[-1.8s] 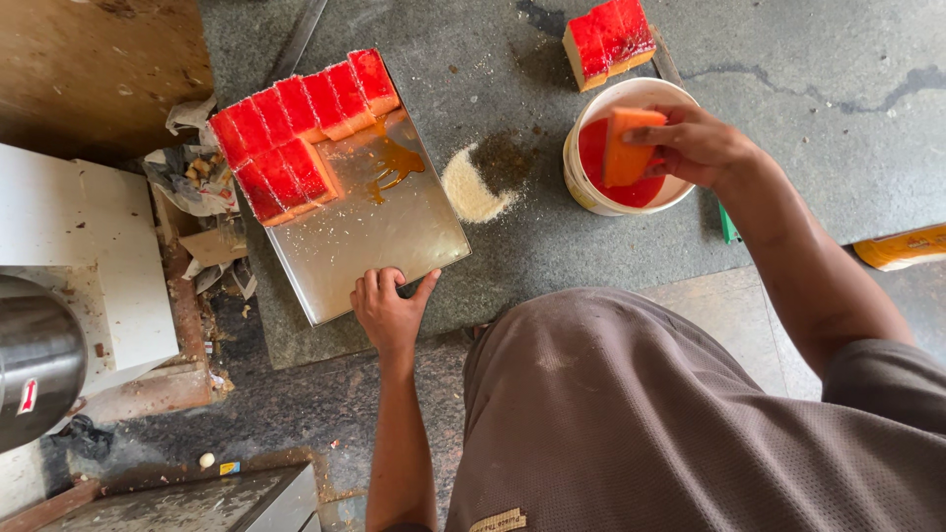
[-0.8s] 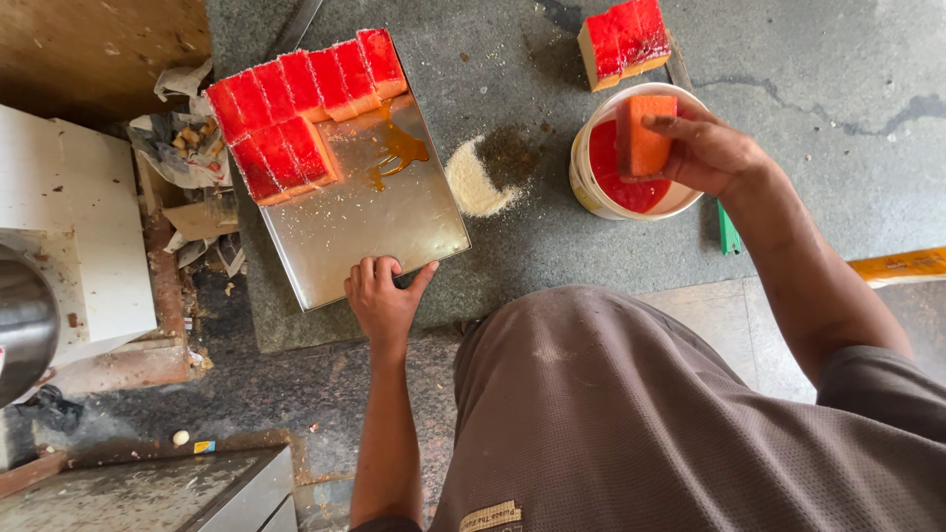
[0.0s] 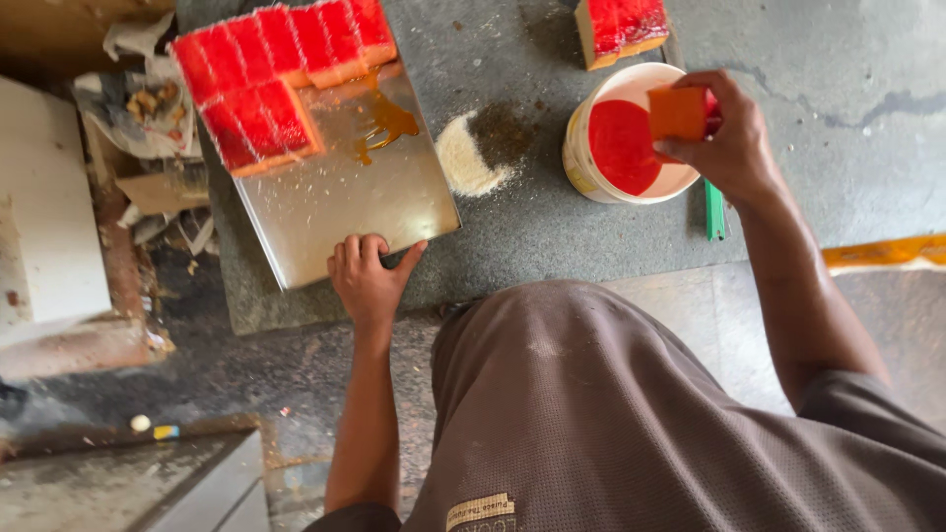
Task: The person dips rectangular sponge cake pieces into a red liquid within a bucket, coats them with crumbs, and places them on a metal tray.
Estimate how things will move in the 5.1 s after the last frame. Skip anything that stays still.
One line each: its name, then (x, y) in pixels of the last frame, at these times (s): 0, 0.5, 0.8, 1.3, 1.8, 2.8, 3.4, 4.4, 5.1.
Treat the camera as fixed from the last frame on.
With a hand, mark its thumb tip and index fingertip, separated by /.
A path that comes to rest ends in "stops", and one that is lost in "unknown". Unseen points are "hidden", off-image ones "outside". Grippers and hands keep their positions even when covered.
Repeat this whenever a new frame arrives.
red-topped sponge cake piece: (681, 114) (503, 135) (477, 159) (455, 188) (474, 157) (325, 165) (296, 129) stops
rectangular metal tray: (325, 148) (327, 175) (339, 191) (338, 196) (338, 202) (325, 202) (331, 189) (317, 165) (329, 170)
left hand: (423, 241)/(382, 255) (426, 252)/(386, 265) (432, 252)/(391, 267) (428, 261)/(387, 263) (426, 264)/(385, 265) (419, 275)/(376, 274) (420, 273)/(378, 274) (405, 260)/(366, 268) (416, 260)/(372, 272)
right hand: (657, 142)/(679, 80) (518, 144)/(529, 58) (483, 175)/(499, 115) (479, 200)/(480, 146) (504, 157)/(502, 95) (364, 180)/(339, 105) (367, 177)/(352, 114) outside (362, 136)/(340, 115)

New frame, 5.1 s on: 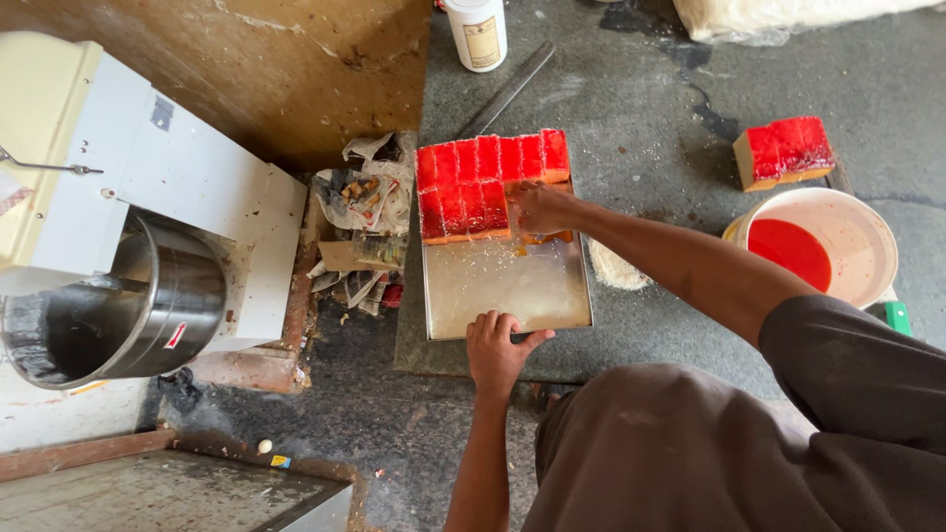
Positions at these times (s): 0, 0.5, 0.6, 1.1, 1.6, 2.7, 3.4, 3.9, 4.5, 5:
red-topped sponge cake piece: (758, 158) (758, 158) (758, 158) (758, 158) (758, 158) (758, 158) (707, 169) (755, 155) (831, 294) (780, 293)
rectangular metal tray: (503, 241) (504, 238) (501, 238) (504, 239) (500, 238) (491, 243) (493, 237) (499, 229) (522, 224) (512, 193)
left hand: (554, 333)/(512, 333) (555, 334)/(512, 333) (553, 335)/(510, 334) (554, 336)/(512, 335) (551, 334)/(511, 332) (540, 336)/(501, 336) (541, 329)/(503, 331) (536, 331)/(507, 323) (531, 329)/(505, 320) (530, 300)/(497, 285)
right hand: (521, 221)/(508, 201) (512, 239)/(515, 208) (506, 235)/(509, 198) (552, 205)/(564, 183) (556, 189)/(577, 146) (679, 172)/(699, 150) (700, 194)/(714, 147) (750, 175)/(758, 149) (812, 307)/(834, 281) (749, 316)/(775, 297)

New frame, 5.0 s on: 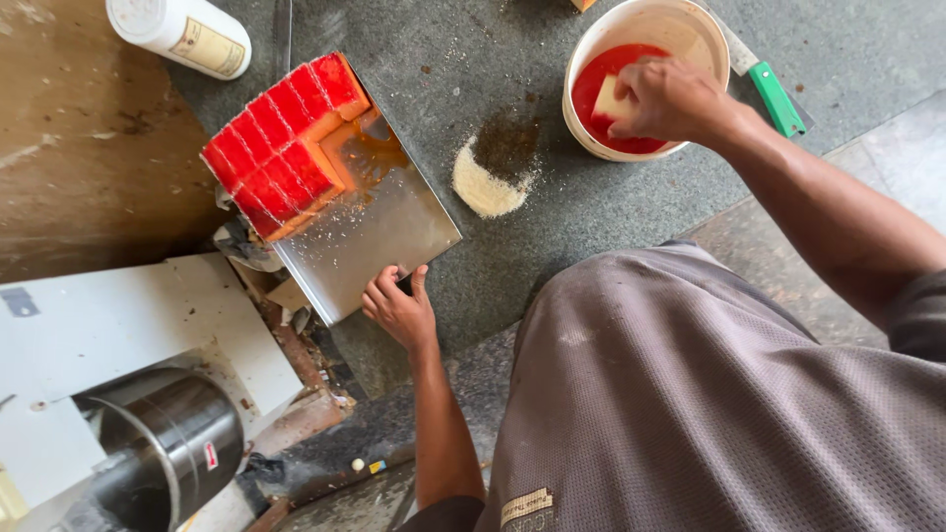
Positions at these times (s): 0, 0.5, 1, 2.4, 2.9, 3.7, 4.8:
red-topped sponge cake piece: (616, 98) (617, 91) (620, 99) (622, 93) (624, 91) (612, 113) (646, 40)
right hand: (617, 133)/(632, 94) (630, 124)/(630, 60) (622, 112)/(637, 53) (651, 114)/(630, 69) (638, 107)/(629, 62) (620, 141)/(609, 109) (647, 72)/outside

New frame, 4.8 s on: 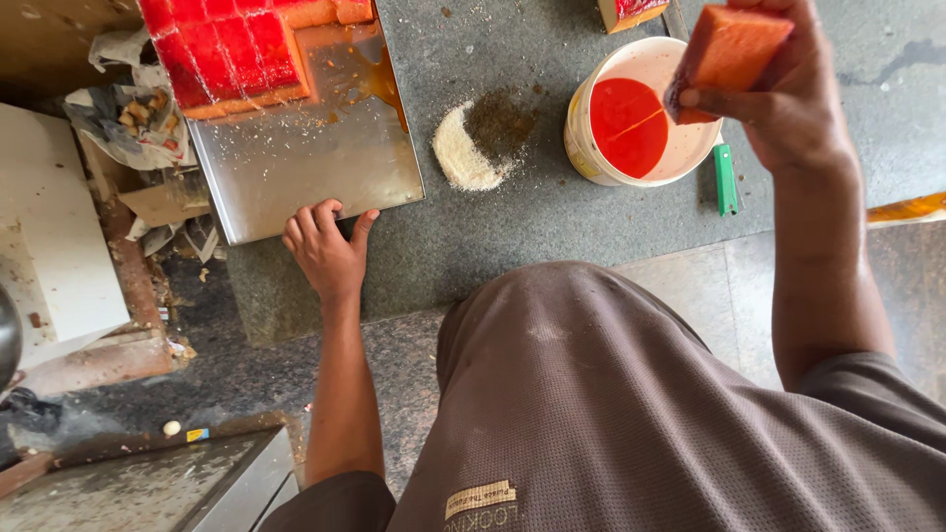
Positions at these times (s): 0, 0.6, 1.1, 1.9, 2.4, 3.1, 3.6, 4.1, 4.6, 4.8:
red-topped sponge cake piece: (729, 62) (711, 73) (670, 75) (478, 151) (456, 176) (342, 82) (309, 9) stops
red-topped sponge cake piece: (621, 13) (621, 13) (621, 13) (621, 13) (621, 13) (621, 13) (621, 13) outside outside (732, 9)
rectangular metal tray: (293, 100) (295, 121) (305, 159) (324, 182) (310, 166) (297, 154) (285, 118) (287, 95) (286, 58) (306, 54)
left hand: (375, 211)/(335, 211) (381, 215)/(339, 214) (382, 219)/(343, 221) (384, 224)/(340, 230) (374, 225)/(332, 225) (379, 241)/(334, 232) (378, 215)/(333, 214) (378, 197)/(332, 198) (364, 171)/(327, 170) (391, 147)/(364, 145)
right hand: (692, 98)/(736, 13) (705, 84)/(730, 6) (663, 93)/(684, 36) (477, 180)/(478, 103) (479, 180)/(425, 153) (360, 109)/(340, 30) outside (598, 17)/outside outside (702, 40)/outside

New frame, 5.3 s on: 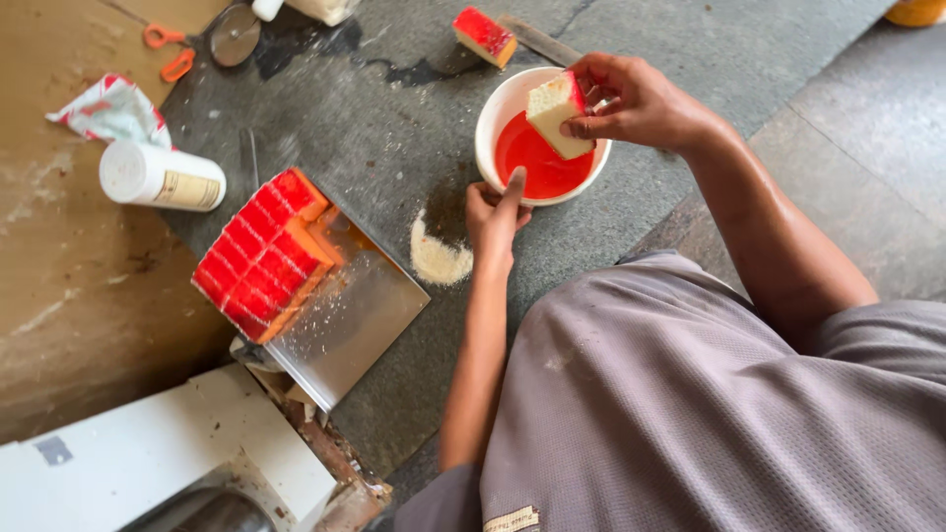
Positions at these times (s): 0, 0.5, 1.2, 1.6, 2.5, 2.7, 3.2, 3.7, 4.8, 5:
red-topped sponge cake piece: (560, 115) (555, 150) (566, 171) (560, 174) (551, 161) (556, 163) (564, 170) (561, 169) (554, 164) (552, 160)
white plastic bucket: (542, 137) (561, 144) (576, 151) (576, 152) (567, 150) (570, 152) (577, 157) (579, 158) (574, 157) (569, 154)
left hand: (519, 167)/(505, 184) (550, 192)/(517, 193) (563, 202)/(524, 196) (562, 207)/(524, 199) (557, 200)/(522, 197) (556, 198)/(520, 199) (554, 199)/(522, 196) stops
right hand: (570, 130)/(565, 83) (572, 169)/(547, 128) (585, 199)/(563, 173) (546, 203)/(556, 166) (539, 187)/(533, 148) (554, 192)/(554, 171) (564, 199)/(577, 174) (554, 191)/(578, 148) (547, 164)/(566, 123) (543, 173)/(573, 112)

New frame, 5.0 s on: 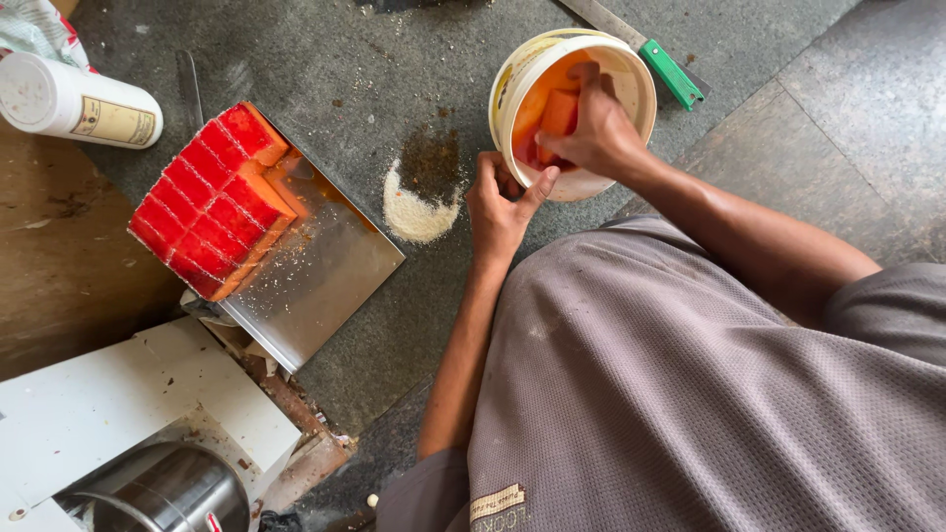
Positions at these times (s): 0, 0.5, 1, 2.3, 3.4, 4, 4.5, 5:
red-topped sponge cake piece: (556, 123) (552, 116) (545, 126) (541, 53) (413, 199) (420, 198) (396, 255) (299, 214)
white plastic bucket: (573, 115) (572, 115) (567, 112) (518, 111) stops
rectangular metal tray: (270, 238) (270, 238) (270, 238) (270, 238) (319, 293) (322, 297) (309, 293) (296, 291)
left hand: (552, 172)/(516, 163) (552, 172)/(516, 161) (548, 169)/(514, 162) (473, 199)/(474, 203) (354, 332)/(364, 346) (347, 335)/(359, 350) (349, 340)/(362, 353) (348, 343)/(362, 356)
right hand: (543, 136)/(578, 66) (549, 134)/(555, 64) (547, 147)/(543, 87) (529, 95)/(521, 17) (427, 207)/(395, 164) (438, 208)/(394, 153) (413, 241)/(362, 246) (340, 235)/(280, 194)

